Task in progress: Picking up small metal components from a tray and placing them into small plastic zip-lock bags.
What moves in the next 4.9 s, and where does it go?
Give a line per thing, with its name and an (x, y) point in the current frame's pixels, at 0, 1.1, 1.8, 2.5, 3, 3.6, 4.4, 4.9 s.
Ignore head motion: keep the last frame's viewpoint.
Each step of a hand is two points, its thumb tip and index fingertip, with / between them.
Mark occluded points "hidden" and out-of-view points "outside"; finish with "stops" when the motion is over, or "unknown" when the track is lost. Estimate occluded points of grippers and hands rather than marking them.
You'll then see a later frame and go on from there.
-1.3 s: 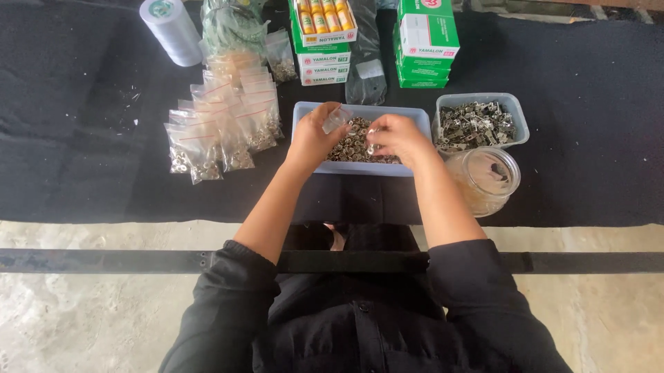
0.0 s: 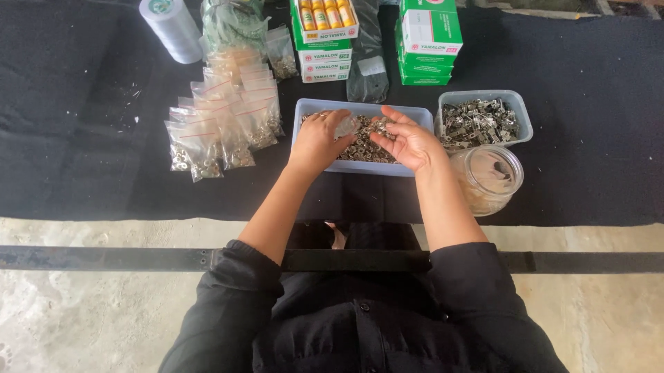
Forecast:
handful of small silver metal components: (383, 126) (388, 132) (378, 125) (374, 123) (370, 123) (368, 117) stops
right hand: (386, 126)/(382, 109) (390, 124)/(387, 115) (379, 114)/(374, 106) (367, 117)/(362, 107) (363, 122)/(358, 111) (366, 123)/(361, 107) (362, 120)/(356, 107) (359, 122)/(355, 107)

